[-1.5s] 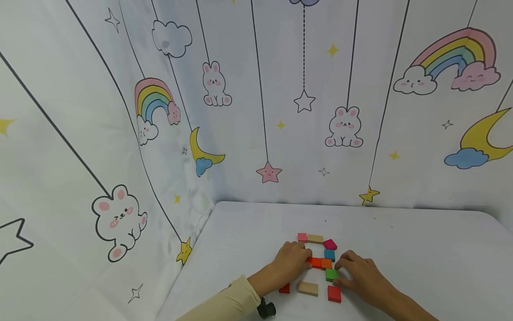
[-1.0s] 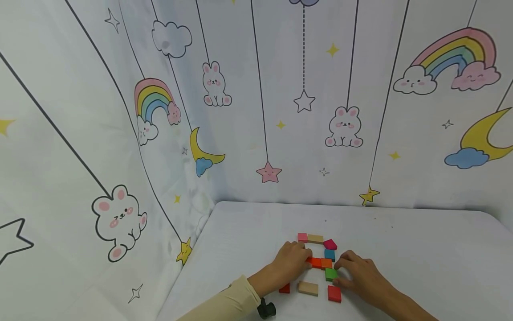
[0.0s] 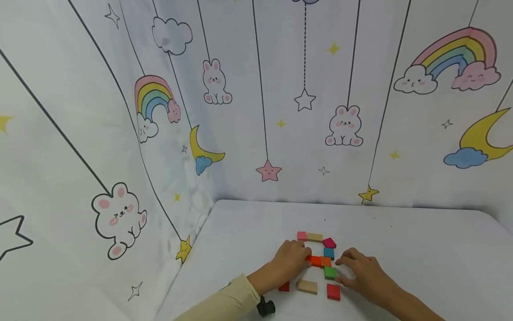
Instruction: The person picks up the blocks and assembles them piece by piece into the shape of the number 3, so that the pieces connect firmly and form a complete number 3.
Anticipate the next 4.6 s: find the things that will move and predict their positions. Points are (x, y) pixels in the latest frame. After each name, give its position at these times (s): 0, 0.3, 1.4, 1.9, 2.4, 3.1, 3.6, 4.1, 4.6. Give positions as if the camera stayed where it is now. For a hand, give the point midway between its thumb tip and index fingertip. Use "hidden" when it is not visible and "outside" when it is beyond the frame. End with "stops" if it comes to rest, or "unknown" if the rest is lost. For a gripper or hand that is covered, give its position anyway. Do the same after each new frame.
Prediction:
right hand: (338, 279) (339, 281) (336, 297) (336, 299) (339, 298) stops

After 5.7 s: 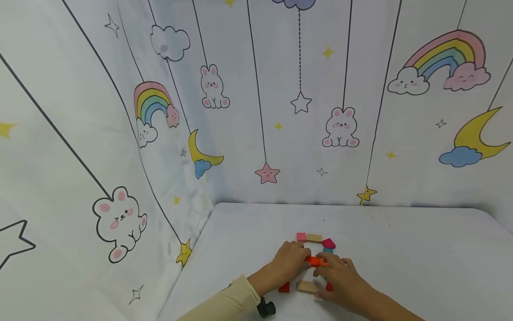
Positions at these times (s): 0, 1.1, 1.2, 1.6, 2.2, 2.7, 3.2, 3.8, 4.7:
right hand: (317, 292) (317, 295) (317, 295) (319, 295) (324, 296) stops

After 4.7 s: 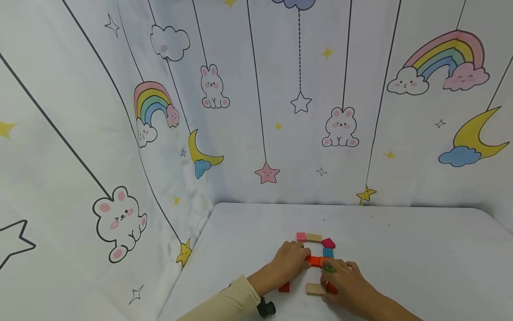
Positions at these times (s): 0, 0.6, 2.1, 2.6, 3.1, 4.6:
red cube block: (284, 287) (284, 287) (283, 284) (283, 283) (286, 283) (298, 285)
right hand: (325, 297) (310, 291) (288, 291) (289, 292) (293, 293) (304, 295)

